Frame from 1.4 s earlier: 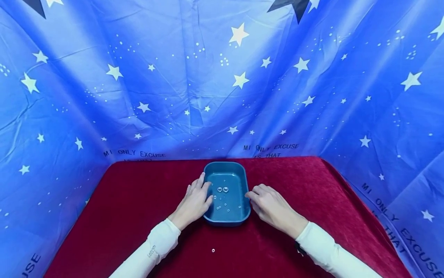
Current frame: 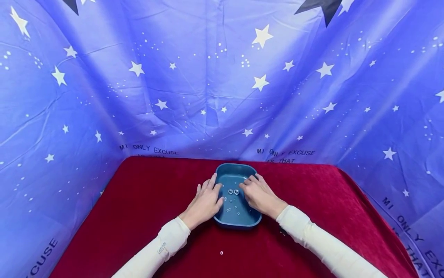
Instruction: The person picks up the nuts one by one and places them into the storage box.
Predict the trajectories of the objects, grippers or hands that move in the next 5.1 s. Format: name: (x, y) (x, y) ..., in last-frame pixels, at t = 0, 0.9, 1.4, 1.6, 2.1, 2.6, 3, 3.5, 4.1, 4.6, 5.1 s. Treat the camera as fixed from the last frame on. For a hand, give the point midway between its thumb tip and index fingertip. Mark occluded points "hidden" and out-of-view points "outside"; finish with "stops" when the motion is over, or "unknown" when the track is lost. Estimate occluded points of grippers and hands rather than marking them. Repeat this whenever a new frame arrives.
right hand: (249, 191) (248, 192) (256, 186) (260, 186) (262, 190) stops

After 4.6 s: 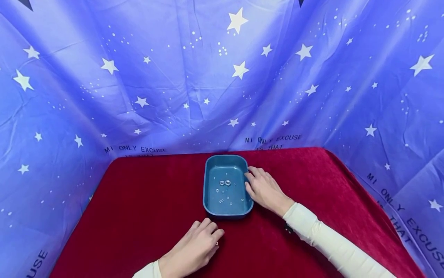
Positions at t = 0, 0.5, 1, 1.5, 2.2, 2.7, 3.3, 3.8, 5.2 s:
left hand: (224, 242) (220, 247) (219, 251) (221, 251) (226, 246) (228, 239) (234, 225) (235, 210) (237, 187)

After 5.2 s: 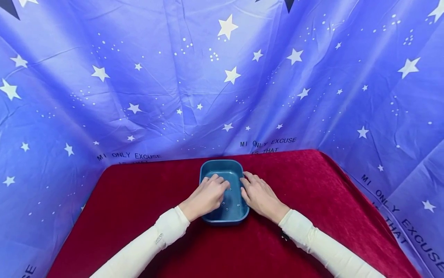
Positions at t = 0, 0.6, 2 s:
left hand: (232, 192) (234, 191) (240, 196)

